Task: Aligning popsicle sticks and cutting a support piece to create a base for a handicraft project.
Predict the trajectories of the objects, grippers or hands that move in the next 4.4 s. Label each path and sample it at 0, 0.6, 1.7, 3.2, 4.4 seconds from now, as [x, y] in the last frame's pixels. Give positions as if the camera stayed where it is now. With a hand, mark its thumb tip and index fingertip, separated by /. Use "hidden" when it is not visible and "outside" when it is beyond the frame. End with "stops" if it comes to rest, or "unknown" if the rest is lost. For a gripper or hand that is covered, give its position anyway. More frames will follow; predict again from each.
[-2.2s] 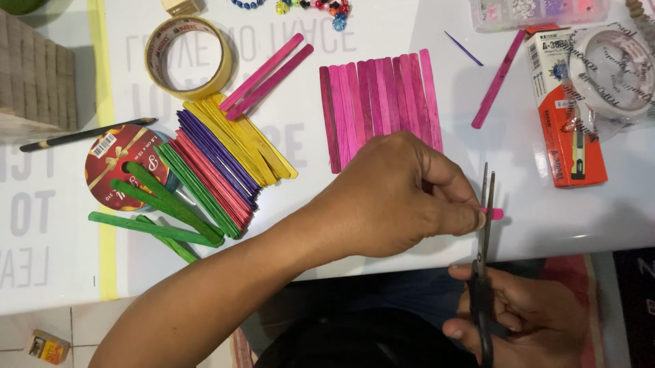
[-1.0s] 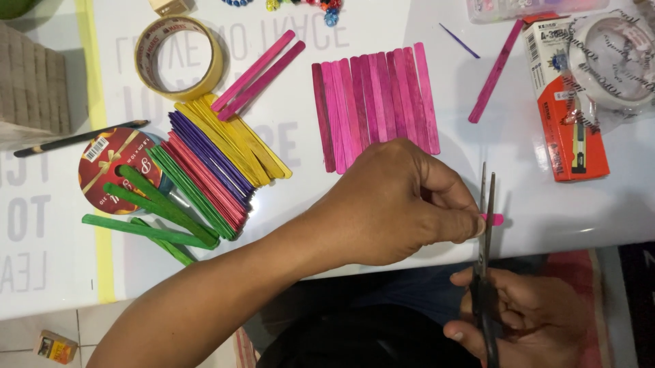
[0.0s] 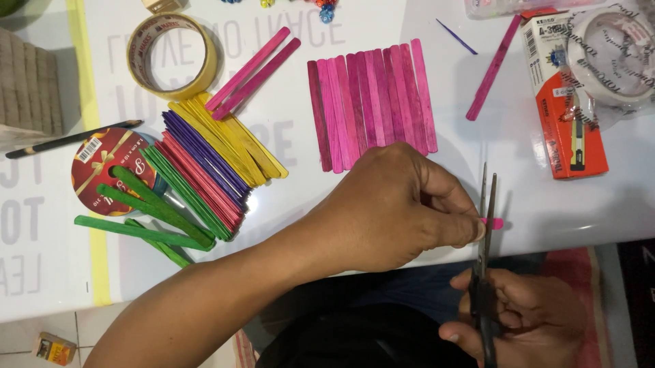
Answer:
black-handled scissors: [481, 270] [480, 270] [597, 257] [654, 43] [532, 108]
pink popsicle stick support piece: [491, 223] [491, 224] [431, 217] [488, 134] [464, 183]
left hand: [480, 229]/[479, 229] [481, 230]/[477, 231] [490, 179]/[488, 174] [460, 115]/[427, 84] [461, 190]/[456, 194]
right hand: [444, 325]/[453, 285] [442, 330]/[456, 290] [541, 326]/[527, 257] [533, 128]/[579, 43] [464, 180]/[487, 139]

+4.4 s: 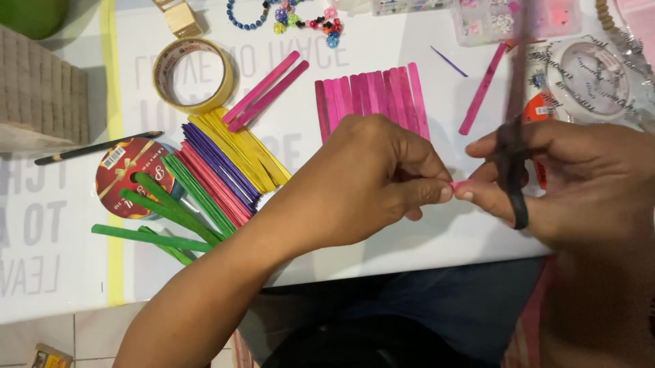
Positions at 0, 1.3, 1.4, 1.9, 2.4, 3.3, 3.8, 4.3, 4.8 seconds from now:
black-handled scissors: [514, 123] [482, 264] [477, 263] [469, 260] [471, 259] [469, 265] [469, 266] [469, 267] [474, 273]
pink popsicle stick support piece: [456, 188] [470, 197] [470, 198] [469, 196] [410, 211] [458, 202] [460, 204] [460, 205] [465, 218]
left hand: [453, 192]/[449, 197] [460, 205]/[461, 207] [460, 206]/[464, 207] [461, 198]/[458, 208] [456, 147]/[450, 217] [452, 206]/[456, 213] [455, 208]/[458, 214] [455, 209]/[456, 218] [460, 220]/[459, 231]
right hand: [456, 186]/[476, 150] [431, 330]/[460, 267] [429, 328]/[459, 266] [426, 316]/[449, 267] [430, 314]/[453, 279] [430, 317]/[454, 282] [430, 317]/[452, 285] [429, 315]/[455, 290] [430, 319]/[457, 297]

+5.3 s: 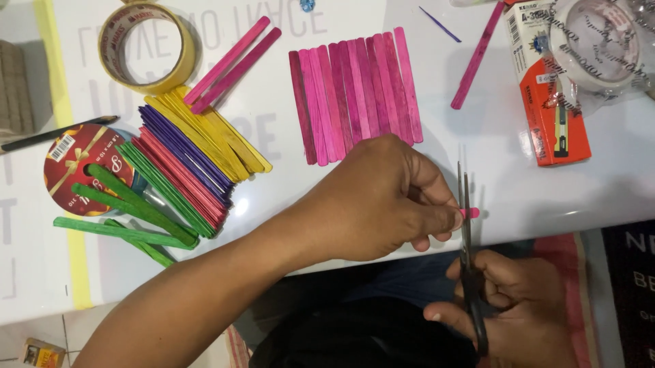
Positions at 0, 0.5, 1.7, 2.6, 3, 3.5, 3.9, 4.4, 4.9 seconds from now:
black-handled scissors: [467, 258] [464, 260] [462, 261] [461, 262] [463, 256] [557, 197] [522, 163] [556, 154] [528, 156]
pink popsicle stick support piece: [465, 213] [462, 214] [461, 220] [462, 220] [461, 222] [463, 194] [459, 200] [341, 94] [398, 28]
left hand: [459, 218]/[455, 230] [459, 217]/[451, 231] [458, 228]/[452, 238] [454, 228]/[454, 235] [456, 229]/[456, 238] [534, 309]/[513, 185] [513, 302]/[545, 180] [340, 25]/[394, 40] [349, 16]/[356, 2]
right hand: [421, 312]/[452, 284] [419, 319]/[449, 286] [418, 323]/[447, 286] [417, 323]/[445, 286] [424, 315]/[449, 287] [468, 258]/[497, 227] [436, 248]/[476, 196] [546, 211]/[570, 157] [545, 207]/[572, 189]

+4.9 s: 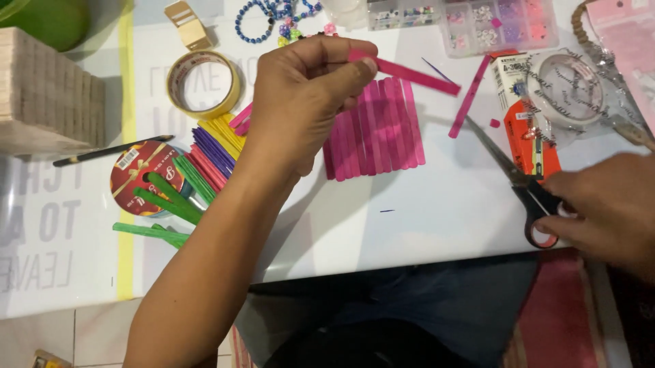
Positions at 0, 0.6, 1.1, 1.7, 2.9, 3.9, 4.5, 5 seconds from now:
black-handled scissors: [520, 180] [487, 188] stops
pink popsicle stick support piece: [405, 73] [376, 50] [368, 86] [373, 88] [365, 90] [362, 87] stops
left hand: [370, 63]/[375, 54] [332, 38]/[338, 46] [302, 71]/[305, 63] [295, 79]/[311, 75] [322, 91]/[319, 91] [323, 90]/[315, 93] stops
right hand: [538, 226]/[562, 210] [421, 47]/[419, 59] [413, 77]/[415, 92] [408, 69]/[409, 83] [416, 61]/[421, 75] [424, 80]/[430, 79] [408, 96]/[413, 79] [403, 97]/[407, 77]

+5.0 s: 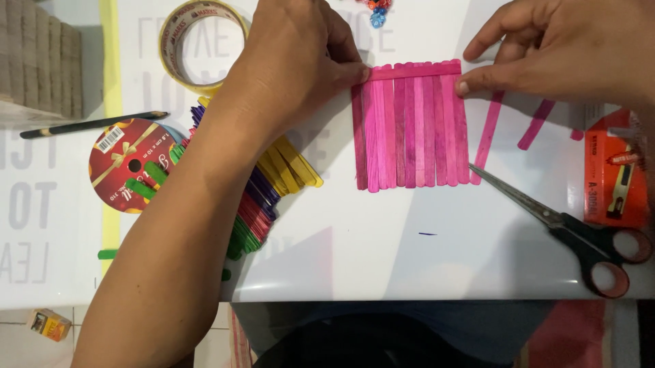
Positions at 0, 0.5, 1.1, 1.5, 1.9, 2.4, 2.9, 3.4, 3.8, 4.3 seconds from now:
left hand: [360, 72]/[348, 79] [359, 74]/[351, 80] [344, 99]/[341, 58] [351, 117]/[344, 55] [341, 98]/[346, 69] [341, 96]/[345, 69] [340, 87]/[349, 69] [338, 85]/[348, 72] [340, 88]/[354, 70] [339, 89]/[357, 76]
right hand: [462, 89]/[470, 61] [459, 85]/[469, 60] [482, 108]/[480, 63] [472, 109]/[480, 62] [467, 104]/[479, 64] [465, 95]/[478, 64] [465, 87]/[479, 65] [467, 66]/[477, 64] [462, 64]/[477, 62] [461, 64]/[477, 61]

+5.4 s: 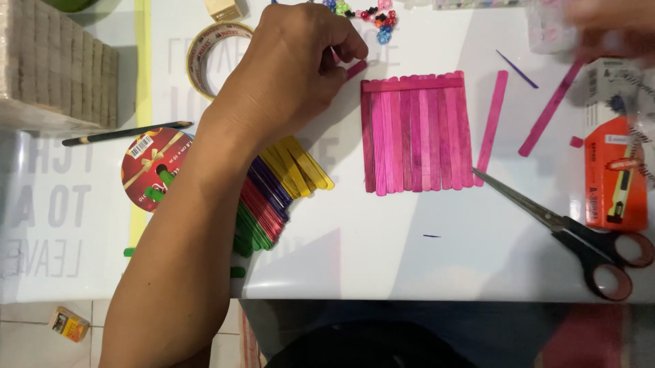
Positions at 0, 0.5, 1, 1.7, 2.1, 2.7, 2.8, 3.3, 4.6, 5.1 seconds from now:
black-handled scissors: [556, 223] [556, 223] [565, 217] [594, 222] stops
left hand: [331, 63]/[357, 64] [350, 63]/[349, 51] [356, 61]/[357, 53] [354, 146]/[362, 68] [347, 146]/[359, 69] [352, 146]/[361, 69] [352, 146]/[362, 71] [352, 144]/[359, 78] stops
right hand: [529, 43]/[530, 33] [524, 214]/[533, 178] [544, 207]/[566, 205] [479, 153]/[463, 60] [478, 162]/[462, 59] [470, 167]/[497, 146] [468, 166]/[516, 150] [467, 158]/[456, 68] [477, 153]/[461, 64] [475, 141]/[465, 67]

